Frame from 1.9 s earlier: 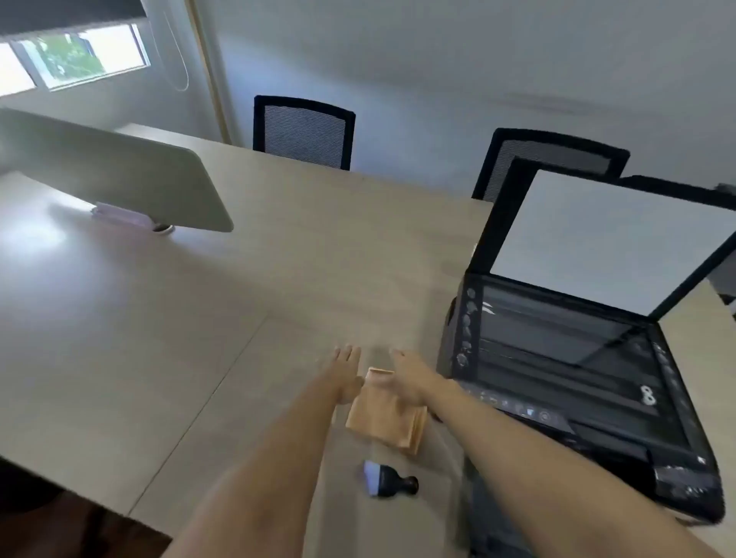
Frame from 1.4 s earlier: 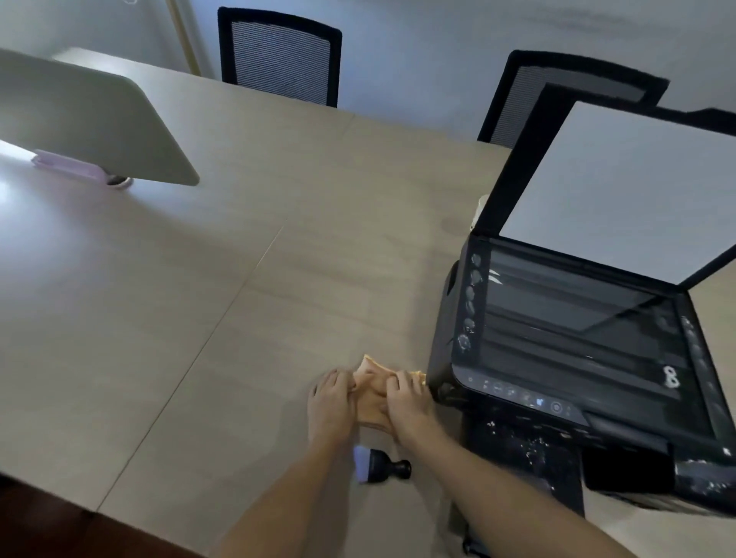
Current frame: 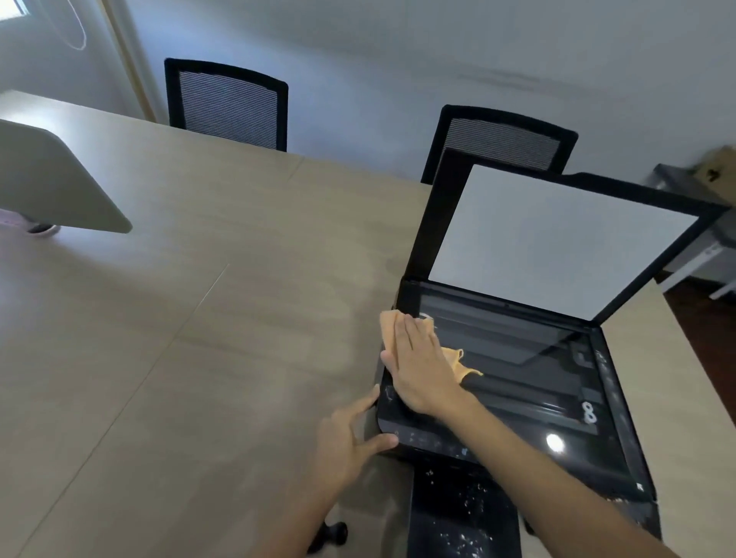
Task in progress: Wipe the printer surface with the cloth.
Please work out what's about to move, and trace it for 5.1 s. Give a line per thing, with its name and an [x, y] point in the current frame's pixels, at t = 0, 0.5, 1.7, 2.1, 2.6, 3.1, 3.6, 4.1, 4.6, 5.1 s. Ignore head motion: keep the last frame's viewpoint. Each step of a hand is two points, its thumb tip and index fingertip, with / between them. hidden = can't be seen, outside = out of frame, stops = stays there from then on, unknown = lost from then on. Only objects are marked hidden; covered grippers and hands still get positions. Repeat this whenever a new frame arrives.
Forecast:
orange cloth: [421, 345] [424, 332] [446, 453] [460, 448] [540, 476] [566, 486] outside [642, 381] [634, 389] [627, 382]
left hand: [398, 438]/[377, 387] [398, 441]/[378, 389] [393, 451]/[384, 396] [391, 447]/[379, 390] [390, 446]/[379, 390] [383, 419]/[387, 390] [506, 471]/[488, 416] [518, 483]/[488, 429] [523, 489]/[483, 439] [527, 494]/[486, 442]
right hand: [388, 345]/[405, 313] [400, 341]/[407, 303] [428, 458]/[404, 414] [442, 448]/[415, 417] [512, 483]/[487, 437] [539, 489]/[524, 444] [659, 519]/[637, 495] [643, 352]/[645, 334] [607, 403]/[596, 374] [609, 398]/[608, 370]

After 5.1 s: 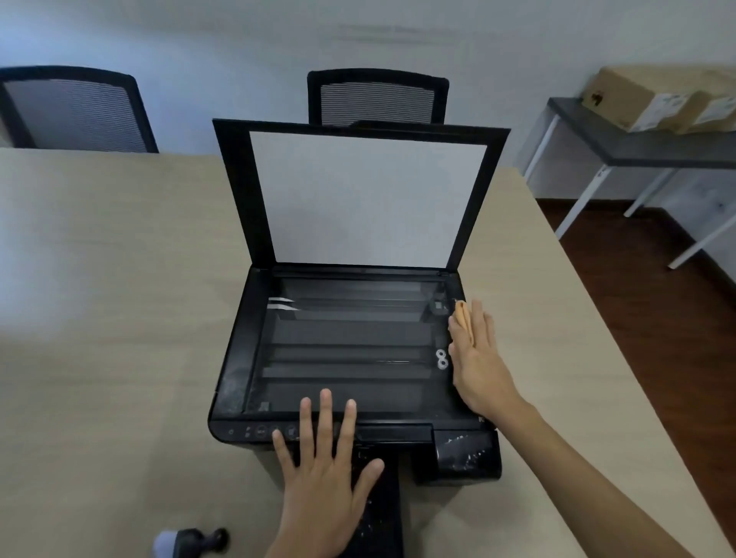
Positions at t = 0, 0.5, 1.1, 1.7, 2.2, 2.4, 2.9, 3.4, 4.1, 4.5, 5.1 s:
orange cloth: [462, 322] [451, 311] [455, 321] [455, 321] [462, 357] [512, 465] [482, 470] [468, 433] [491, 450] [442, 436] [461, 381]
left hand: [373, 455]/[343, 413] [374, 456]/[343, 414] [374, 461]/[343, 419] [374, 458]/[343, 414] [374, 458]/[343, 414] [374, 458]/[344, 411] [371, 468]/[345, 403] [370, 466]/[341, 403] [254, 394]/[212, 376] [261, 396]/[220, 384] [260, 394]/[224, 378]
right hand: [458, 340]/[459, 313] [461, 326]/[456, 303] [472, 348]/[459, 312] [474, 351]/[458, 317] [481, 394]/[457, 359] [510, 398]/[498, 384] [449, 471]/[434, 421] [469, 446]/[467, 403] [446, 443]/[433, 395] [461, 380]/[444, 357] [466, 331]/[456, 308]

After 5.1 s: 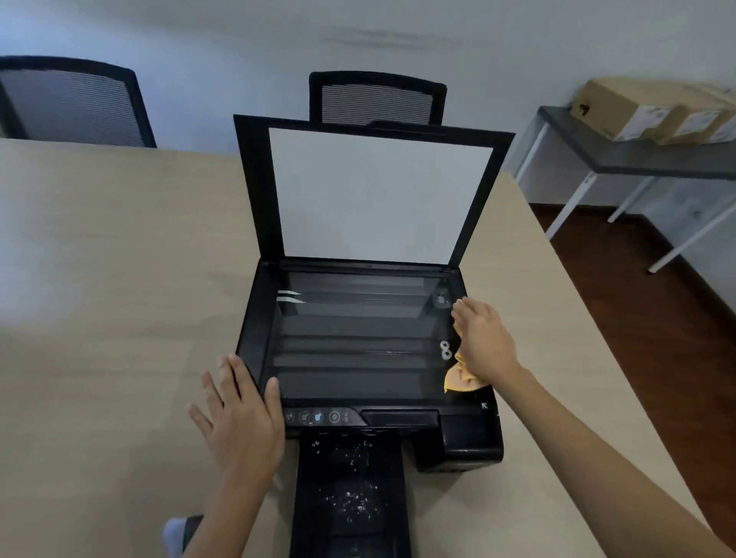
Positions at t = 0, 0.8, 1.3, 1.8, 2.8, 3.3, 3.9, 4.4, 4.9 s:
orange cloth: [462, 373] [475, 425] [331, 423] [226, 507] [179, 487] [246, 416] [307, 432] [313, 444] [273, 427]
left hand: [274, 383]/[236, 368] [271, 383]/[236, 367] [196, 384]/[232, 369] [220, 445]/[250, 437] [159, 453]/[185, 453] [230, 403]/[239, 387] [252, 428]/[257, 417] [283, 431]/[263, 429] [232, 420]/[239, 393]
right hand: [468, 324]/[457, 303] [475, 373]/[466, 345] [295, 438]/[273, 380] [241, 417]/[238, 385] [388, 375]/[390, 366] [458, 345]/[470, 349] [461, 350]/[474, 340] [462, 354]/[473, 344] [455, 356]/[469, 343]

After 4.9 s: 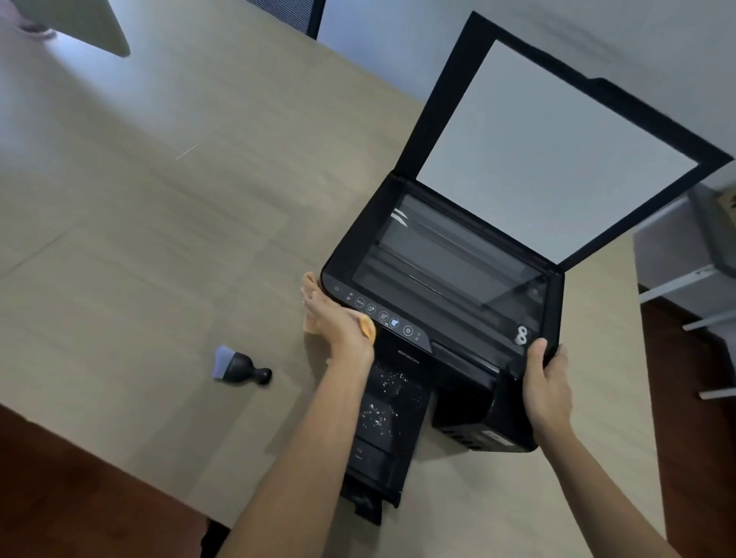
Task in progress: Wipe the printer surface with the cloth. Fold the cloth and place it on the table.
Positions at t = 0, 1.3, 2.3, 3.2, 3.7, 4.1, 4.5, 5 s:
orange cloth: [343, 315] [442, 420] [503, 451] [504, 456] [315, 334] [211, 267] [203, 201] [193, 284]
left hand: [318, 289]/[325, 274] [485, 393]/[475, 392] [463, 409]/[504, 427] [480, 409]/[512, 426] [299, 314]/[315, 271] [182, 254]/[188, 254] [124, 142]/[113, 142] [122, 277]/[123, 273]
right hand: [545, 339]/[552, 340] [540, 339]/[547, 345] [552, 343]/[556, 342] [580, 351]/[540, 352] [366, 298]/[378, 341] [223, 173]/[253, 211] [292, 179]/[289, 182] [257, 316]/[246, 317]

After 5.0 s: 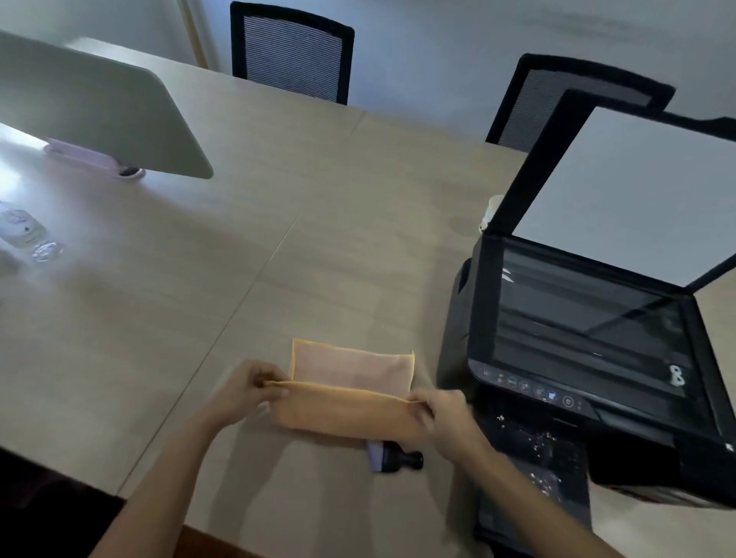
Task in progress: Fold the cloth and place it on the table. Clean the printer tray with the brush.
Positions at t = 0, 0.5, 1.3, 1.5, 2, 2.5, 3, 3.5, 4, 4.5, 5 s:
orange cloth: [348, 394] [347, 378] [314, 371] [320, 370] [390, 379] stops
small black brush with pale bristles: [393, 458] [393, 458] [393, 458] [393, 458] [393, 458] [397, 467] [523, 532] outside outside [631, 550] [651, 533]
left hand: [287, 400]/[288, 397] [367, 416]/[372, 413] [289, 413]/[274, 402] [298, 387]/[299, 360] [371, 406]/[386, 374] [377, 403]/[387, 379] [462, 501]/[472, 524] [470, 516]/[487, 524] [472, 521]/[490, 532] [470, 520]/[488, 533] [471, 520]/[487, 536]
right hand: [415, 414]/[402, 415] [419, 358]/[410, 356] [326, 324]/[323, 326] [339, 392]/[335, 387] [410, 418]/[403, 385] [410, 503]/[419, 467] [540, 519]/[549, 537] [608, 556]/[612, 555] [614, 552]/[616, 547] [619, 537]/[627, 536] [647, 526]/[653, 525]

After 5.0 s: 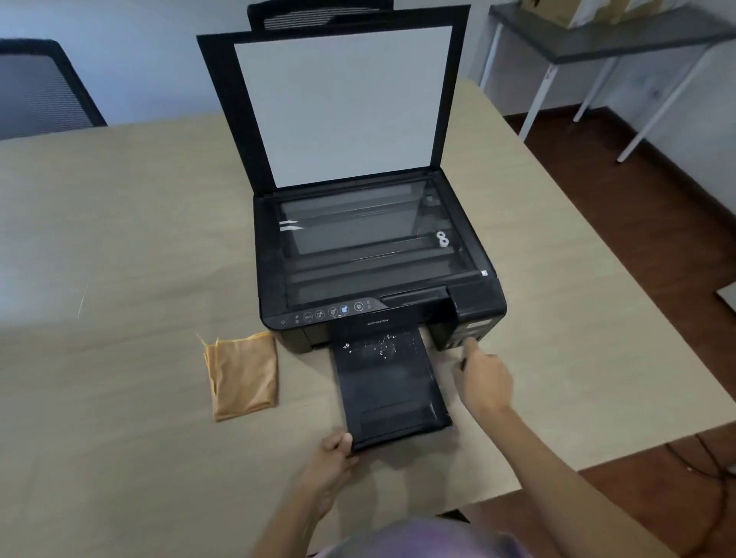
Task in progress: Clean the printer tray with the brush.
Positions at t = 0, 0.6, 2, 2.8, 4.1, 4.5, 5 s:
small black brush with pale bristles: [463, 365] [428, 341] [347, 392] [398, 333] [423, 392] [391, 373] [354, 406]
right hand: [463, 361]/[467, 357] [436, 341]/[440, 331] [355, 388]/[358, 388] [411, 339]/[403, 328] [425, 393]/[425, 394] [399, 373]/[402, 369] [352, 409]/[353, 411]

